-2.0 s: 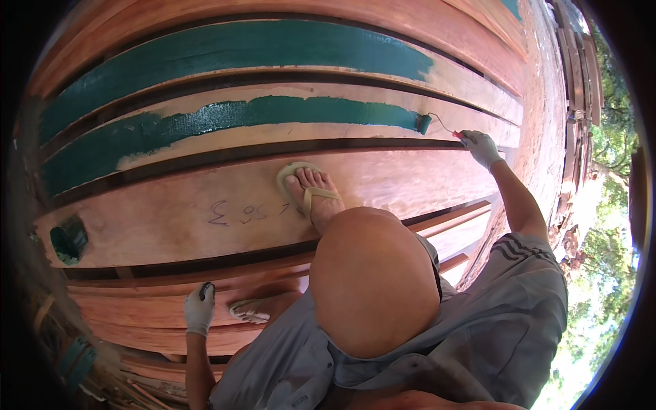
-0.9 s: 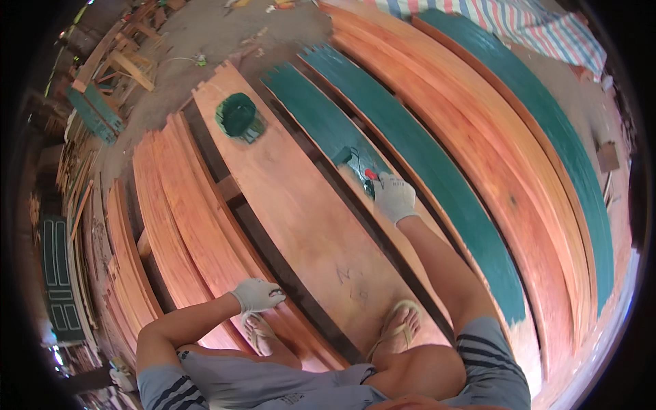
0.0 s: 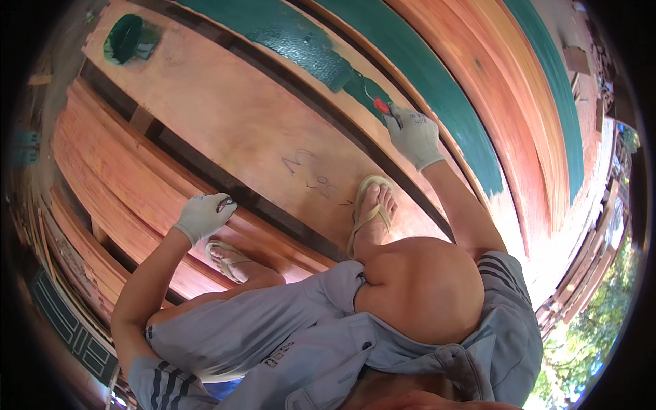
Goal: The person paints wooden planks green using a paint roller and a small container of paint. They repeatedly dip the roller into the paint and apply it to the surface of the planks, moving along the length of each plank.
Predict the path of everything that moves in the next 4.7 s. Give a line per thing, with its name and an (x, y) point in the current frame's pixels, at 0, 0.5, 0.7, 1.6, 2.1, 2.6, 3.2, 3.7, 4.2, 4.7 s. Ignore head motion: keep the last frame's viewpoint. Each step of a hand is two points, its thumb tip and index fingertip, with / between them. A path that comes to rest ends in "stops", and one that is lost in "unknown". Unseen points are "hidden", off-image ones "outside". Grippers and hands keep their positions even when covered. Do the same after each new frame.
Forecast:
small paint roller with red handle: (367, 95) (439, 175) (456, 203) (412, 142) (294, 28) (301, 33) (326, 52) (356, 76) (380, 107) (375, 97)
small dark blue rag: (224, 203) (219, 205) (218, 203) (219, 201) (214, 215) (218, 212) (219, 205) stops
left hand: (234, 206)/(226, 206) (226, 209)/(221, 203) (226, 205)/(222, 200) (228, 204)/(220, 199) (223, 217)/(217, 214) (227, 213)/(220, 209) (228, 207)/(220, 203) (227, 205)/(219, 200) stops
right hand: (388, 115)/(391, 113) (453, 197)/(454, 188) (467, 221)/(469, 213) (427, 163)/(431, 156) (309, 37)/(314, 49) (318, 43)/(321, 56) (343, 66)/(344, 78) (378, 90)/(376, 106) (398, 126)/(397, 127) (395, 114)/(393, 123)

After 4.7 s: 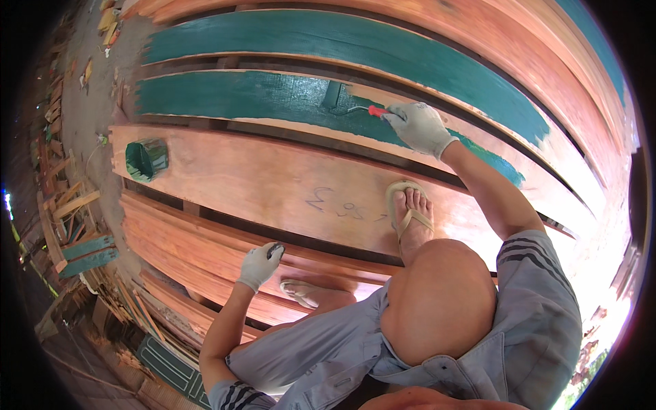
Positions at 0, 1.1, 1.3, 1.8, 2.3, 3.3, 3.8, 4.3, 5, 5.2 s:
small paint roller with red handle: (361, 108) (465, 149) (425, 129) (370, 109) (401, 119) (483, 151) (523, 177) (525, 176) (287, 88) (300, 88)
small dark blue rag: (275, 250) (276, 248) (277, 247) (276, 252) (275, 248) (275, 249) (277, 249) (285, 252) (283, 266) (286, 264)
left hand: (281, 248)/(277, 245) (283, 247)/(278, 244) (284, 247)/(280, 243) (283, 251)/(278, 248) (281, 247)/(278, 245) (283, 248)/(278, 246) (283, 248)/(279, 246) (290, 254)/(285, 255) (290, 264)/(286, 263) (293, 264)/(288, 263)
right hand: (386, 115)/(394, 122) (487, 162)/(485, 162) (451, 144)/(452, 143) (396, 118)/(403, 123) (425, 128)/(432, 135) (504, 163)/(504, 166) (396, 209)/(393, 197) (526, 188)/(522, 183) (311, 93)/(320, 91) (322, 90)/(330, 93)

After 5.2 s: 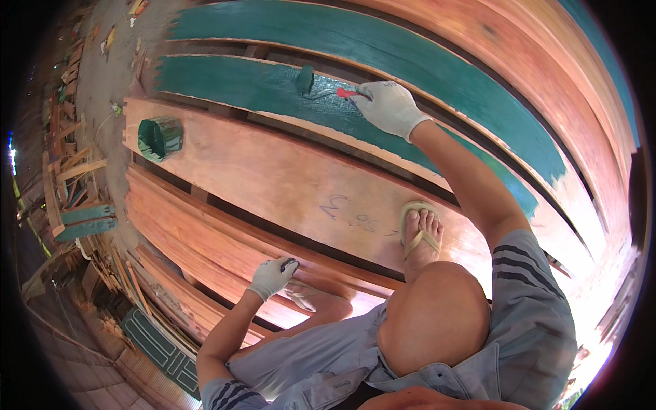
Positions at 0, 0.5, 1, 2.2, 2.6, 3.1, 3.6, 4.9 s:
small paint roller with red handle: (331, 91) (361, 102) (391, 115) (467, 157) (498, 181) (527, 210) (353, 98) (293, 102)
left hand: (295, 265)/(290, 263) (296, 256)/(291, 253) (294, 254)/(288, 249) (293, 251)/(289, 249) (293, 252)/(288, 249) (302, 254)/(295, 255) (298, 266)/(296, 266) (299, 268)/(296, 269)
right hand: (354, 98)/(361, 100) (384, 112)/(392, 117) (418, 128)/(426, 136) (491, 173)/(489, 175) (517, 196)/(517, 204) (541, 231)/(538, 225) (378, 101)/(380, 116) (311, 105)/(325, 108)

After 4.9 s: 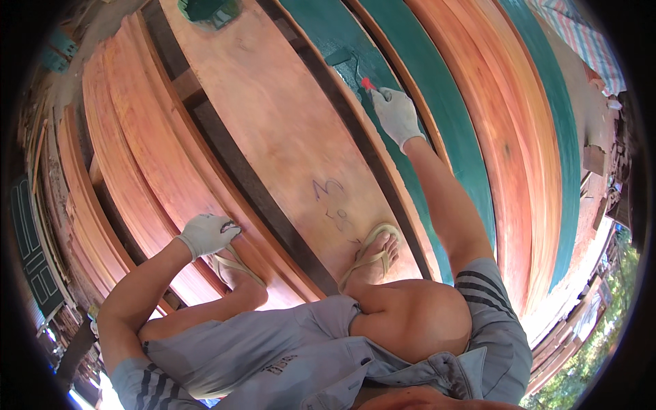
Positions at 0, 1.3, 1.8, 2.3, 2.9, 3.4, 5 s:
small paint roller with red handle: (358, 75) (418, 182) (435, 231) (449, 268) (439, 240) (447, 263) (460, 246)
small dark blue rag: (230, 227) (238, 211) (235, 209) (231, 211) (228, 207) (230, 209) (231, 195)
left hand: (237, 231)/(229, 230) (246, 217)/(236, 214) (243, 213)/(234, 205) (239, 216)/(232, 205) (237, 211)/(230, 205) (237, 212)/(229, 205) (240, 199)/(233, 193)
right hand: (374, 92)/(376, 103) (427, 206)/(427, 211) (441, 253)/(440, 254) (455, 288)/(455, 286) (447, 261)/(447, 260) (452, 283)/(453, 281) (469, 265)/(468, 260)

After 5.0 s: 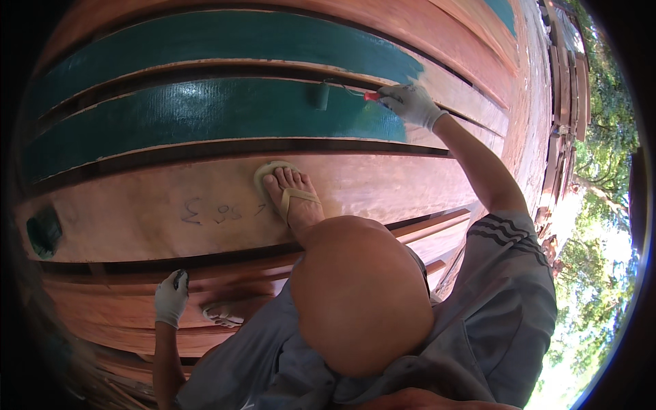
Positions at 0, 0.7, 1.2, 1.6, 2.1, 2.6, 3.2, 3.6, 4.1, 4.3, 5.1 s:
small paint roller with red handle: (354, 94) (394, 105) (433, 116) (453, 146) (415, 154) (254, 156) (241, 167) (242, 160) (226, 161) (225, 157) (232, 150)
small dark blue rag: (179, 279) (181, 279) (179, 273) (180, 246) (252, 206) (283, 168) (269, 174) (270, 169) (254, 171) (255, 167) (258, 161)
left hand: (183, 276)/(181, 275) (185, 275)/(182, 275) (184, 270)/(181, 269) (185, 243)/(181, 244) (257, 208)/(253, 203) (289, 166)/(292, 156) (271, 172)/(278, 166) (274, 167)/(280, 161) (260, 171)/(263, 160) (257, 168)/(264, 157) (264, 162)/(268, 152)
right hand: (383, 99)/(379, 95) (417, 110)/(416, 105) (451, 124)/(453, 124) (468, 156)/(470, 160) (415, 176)/(415, 179) (311, 171)/(307, 148) (400, 110)/(399, 95) (373, 103)/(364, 86) (372, 160)/(366, 151) (414, 166)/(410, 162) (420, 146)/(424, 141)

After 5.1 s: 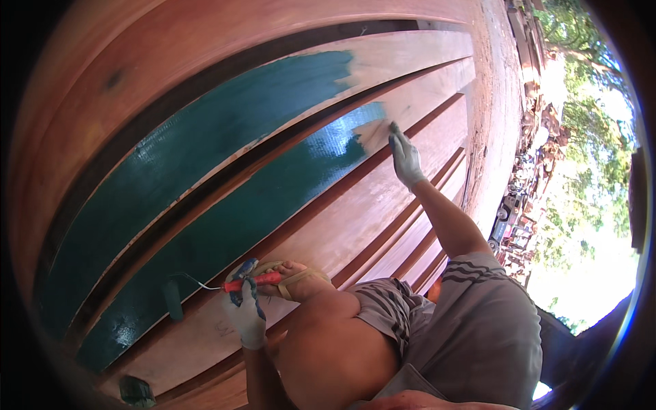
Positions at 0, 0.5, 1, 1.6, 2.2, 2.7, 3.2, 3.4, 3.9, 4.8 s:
small paint roller with red handle: (217, 289) (219, 271) (182, 276) (144, 277) (97, 334) (117, 298) (85, 330) (86, 325) (95, 312) (91, 335)
small dark blue rag: (243, 281) (245, 263) (234, 261) (246, 316) (239, 348) (214, 373) stops
left hand: (248, 280)/(245, 264) (249, 264)/(242, 245) (224, 271)/(218, 251) (245, 317)/(240, 306) (241, 348)/(232, 344) (212, 370)/(210, 370) stops
right hand: (390, 139)/(392, 126) (268, 265)/(252, 242) (209, 274)/(214, 267) (161, 271)/(163, 259) (104, 328)/(102, 315) (128, 298)/(125, 284) (88, 325)/(86, 310) (90, 320)/(89, 306) (103, 307)/(102, 293) (96, 330)/(91, 318)

